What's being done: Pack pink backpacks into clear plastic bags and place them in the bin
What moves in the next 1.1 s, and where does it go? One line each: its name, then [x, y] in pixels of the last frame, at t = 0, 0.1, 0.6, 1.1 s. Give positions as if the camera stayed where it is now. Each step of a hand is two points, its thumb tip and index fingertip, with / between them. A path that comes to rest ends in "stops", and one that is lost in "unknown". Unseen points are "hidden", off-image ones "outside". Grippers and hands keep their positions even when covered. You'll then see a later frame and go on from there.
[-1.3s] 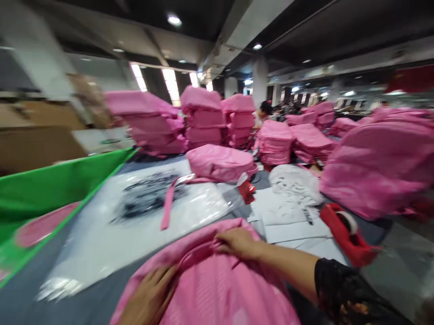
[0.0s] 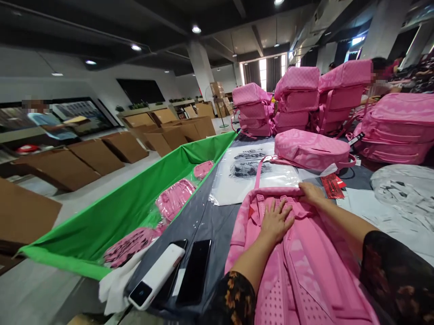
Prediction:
pink backpack: [293, 257] [295, 268] [299, 284] [302, 279]
left hand: [294, 219]/[292, 207] [293, 218]/[291, 206] outside/[307, 306] [302, 280]/[295, 250]
right hand: [301, 199]/[298, 191] [300, 206]/[295, 196] [292, 268]/[279, 251] outside

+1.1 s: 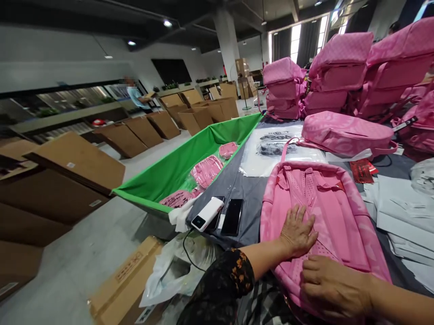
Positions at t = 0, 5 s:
pink backpack: [319, 233] [300, 220]
right hand: [311, 296]/[309, 300] [362, 136]/[364, 136]

